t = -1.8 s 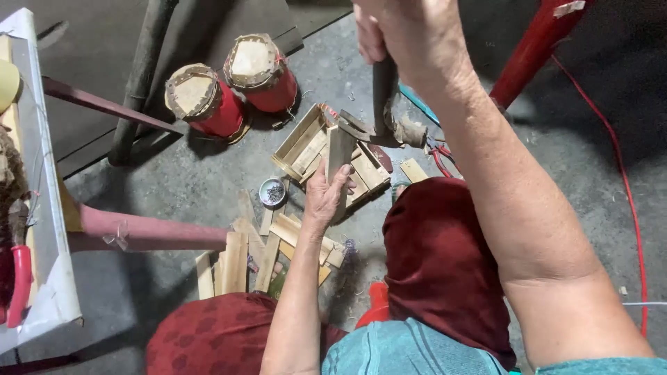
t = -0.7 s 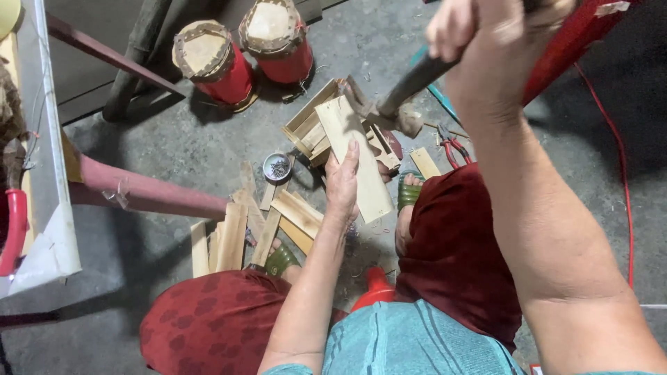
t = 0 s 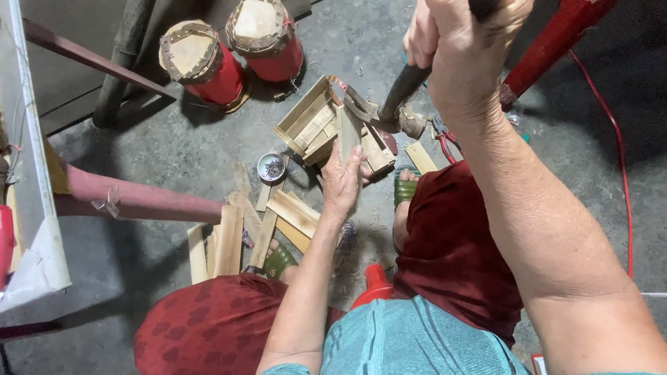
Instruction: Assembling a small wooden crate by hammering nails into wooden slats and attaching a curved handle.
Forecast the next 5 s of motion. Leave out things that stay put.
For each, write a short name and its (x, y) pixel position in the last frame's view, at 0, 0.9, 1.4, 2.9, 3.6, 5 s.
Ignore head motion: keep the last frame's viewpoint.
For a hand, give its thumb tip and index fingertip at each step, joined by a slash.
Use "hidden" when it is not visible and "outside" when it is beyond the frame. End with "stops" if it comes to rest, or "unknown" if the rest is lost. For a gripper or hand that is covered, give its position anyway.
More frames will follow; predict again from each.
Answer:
claw hammer with dark handle: (411, 81) (406, 86) (411, 97) (415, 70) (412, 91) (410, 82)
wide pale wooden slat: (348, 141) (352, 166) (351, 169) (360, 184) (349, 178) (345, 198)
left hand: (359, 149)/(345, 127) (349, 150)/(355, 152) (334, 146)/(357, 148) (344, 156)/(371, 165) (325, 154)/(358, 155) (333, 165)/(355, 158)
right hand: outside/(433, 28) outside/(447, 32) (408, 20)/(418, 48) (371, 57)/(391, 71) outside/(427, 53) (367, 44)/(380, 57)

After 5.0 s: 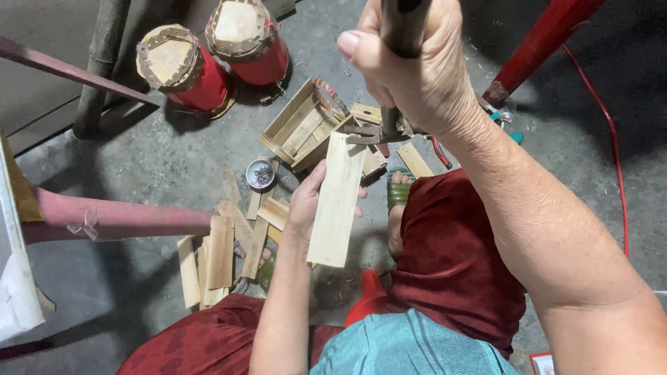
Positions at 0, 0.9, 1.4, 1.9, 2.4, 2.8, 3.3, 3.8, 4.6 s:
claw hammer with dark handle: (396, 83) (382, 107) (360, 122) (361, 123) (365, 121) (359, 127) (350, 131) (355, 122) (371, 93)
wide pale wooden slat: (337, 199) (299, 187) (247, 138) (250, 126) (248, 123) (249, 132) (242, 134) (264, 149) (276, 153)
left hand: (323, 166)/(345, 158) (344, 196)/(320, 142) (252, 131)/(271, 121) (266, 126)/(279, 112) (266, 123)/(278, 106) (262, 127)/(274, 115) (250, 128)/(270, 118) (249, 141)/(267, 127) (258, 149)/(275, 136)
right hand: (349, 43)/(364, 58) (349, 21)/(359, 60) (343, 36)/(354, 77) (346, 27)/(357, 67) (344, 33)/(355, 78) (356, 29)/(369, 78) (340, 34)/(354, 82) (374, 28)/(389, 85) outside/(415, 38)

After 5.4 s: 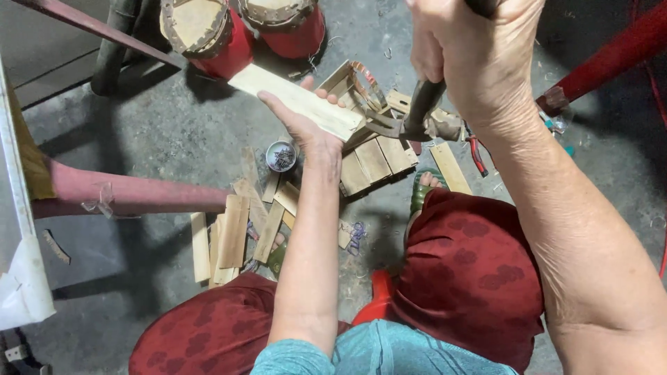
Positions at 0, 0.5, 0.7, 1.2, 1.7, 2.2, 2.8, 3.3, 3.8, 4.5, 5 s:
claw hammer with dark handle: (427, 94) (423, 107) (425, 113) (441, 120) (447, 107) (439, 100) (438, 103) (451, 96) (440, 92) (444, 98) (442, 97)
wide pale wooden slat: (298, 103) (303, 91) (315, 78) (362, 76) (375, 83) (350, 78) (350, 86) (326, 104) (311, 130) (341, 73) (358, 80)
left hand: (256, 100)/(307, 74) (274, 89)/(324, 68) (298, 83)/(346, 64) (349, 75)/(394, 77) (360, 75)/(406, 83) (340, 87)/(376, 75) (344, 91)/(382, 84) (301, 96)/(350, 84) (275, 135)/(312, 103) (337, 83)/(370, 64) (344, 77)/(388, 84)
right hand: (422, 1)/(420, 41) outside/(426, 45) (418, 8)/(422, 57) (411, 22)/(427, 75) (429, 15)/(442, 56) (423, 11)/(432, 54) (420, 3)/(435, 48) outside/(478, 31) outside/(505, 34) outside/(471, 43) outside/(472, 31)

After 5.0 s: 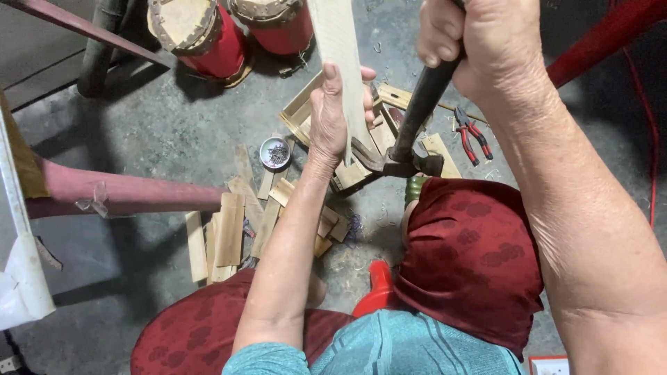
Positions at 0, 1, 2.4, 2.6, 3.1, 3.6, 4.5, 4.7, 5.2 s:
claw hammer with dark handle: (429, 87) (425, 80) (431, 74) (420, 90) (427, 87) (410, 103) (431, 89) (430, 92) (406, 103)
wide pale wooden slat: (342, 73) (300, 115) (283, 116) (301, 67) (330, 101) (351, 84) (328, 88) (337, 91) (335, 106)
left hand: (326, 71)/(373, 75) (260, 112)/(311, 87) (247, 116)/(293, 84) (313, 91)/(333, 63) (301, 75)/(359, 88) (332, 55)/(375, 99) (301, 72)/(365, 81) (313, 76)/(371, 88) (322, 78)/(347, 95)
right hand: outside/(457, 16) outside/(481, 19) outside/(488, 6) outside/(444, 27) outside/(463, 35) (426, 29)/(460, 69) outside/(492, 8) outside/(475, 7) (420, 32)/(450, 69)

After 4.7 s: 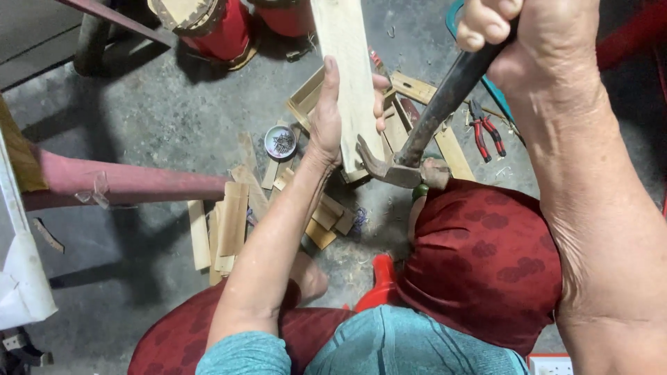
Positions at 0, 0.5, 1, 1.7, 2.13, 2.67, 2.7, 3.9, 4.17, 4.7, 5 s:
claw hammer with dark handle: (454, 89) (431, 105) (446, 92) (447, 93) (448, 88) (428, 82) (425, 85) (456, 92) (455, 91) (381, 128) (432, 88)
wide pale wooden slat: (350, 79) (345, 93) (346, 77) (335, 83) (301, 78) (357, 153) (357, 153) (365, 153) (364, 154) (357, 159) (363, 155)
left hand: (325, 62)/(387, 76) (333, 62)/(358, 81) (335, 46)/(369, 89) (323, 53)/(358, 98) (293, 79)/(342, 80) (358, 159)/(365, 161) (359, 160)/(365, 163) (375, 162)/(368, 141) (375, 161)/(369, 141) (374, 161)/(370, 142) (378, 166)/(367, 143)
right hand: outside (456, 22)/(488, 70) outside/(507, 34) outside/(504, 35) outside/(517, 14) (407, 60)/(421, 67) (405, 66)/(419, 72) (471, 55)/(479, 65) (475, 53)/(484, 62) (362, 143)/(359, 142) (428, 59)/(434, 70)

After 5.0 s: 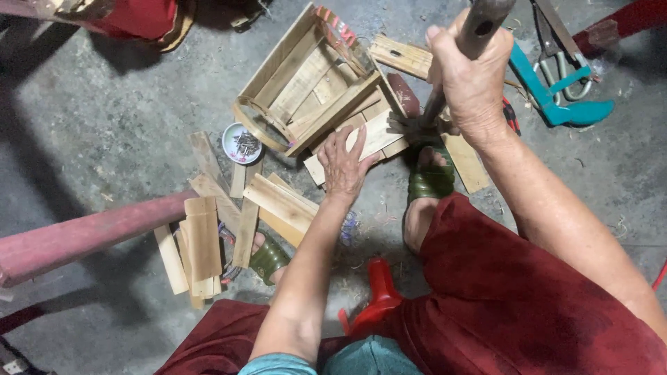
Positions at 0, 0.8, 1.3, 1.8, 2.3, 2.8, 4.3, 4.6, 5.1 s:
claw hammer with dark handle: (446, 81) (444, 101) (439, 95) (464, 120) (473, 117) (491, 123) (506, 121) (515, 112) (517, 118)
wide pale wooden slat: (359, 144) (360, 154) (358, 152) (358, 156) (380, 183) (389, 188) (340, 168) stops
left hand: (379, 156)/(363, 127) (378, 156)/(362, 132) (376, 154)/(357, 130) (377, 157)/(366, 127) (367, 160)/(369, 156) (378, 165)/(381, 154) (370, 144)/(372, 144) (372, 155)/(374, 142) (402, 151)/(408, 145)
right hand: (439, 36)/(450, 55) (415, 95)/(433, 99) (439, 36)/(443, 64) (503, 69)/(495, 95) (539, 60)/(515, 94) (583, 63)/(551, 99) (580, 60)/(581, 88) (614, 50)/(608, 83) (613, 54)/(605, 84)

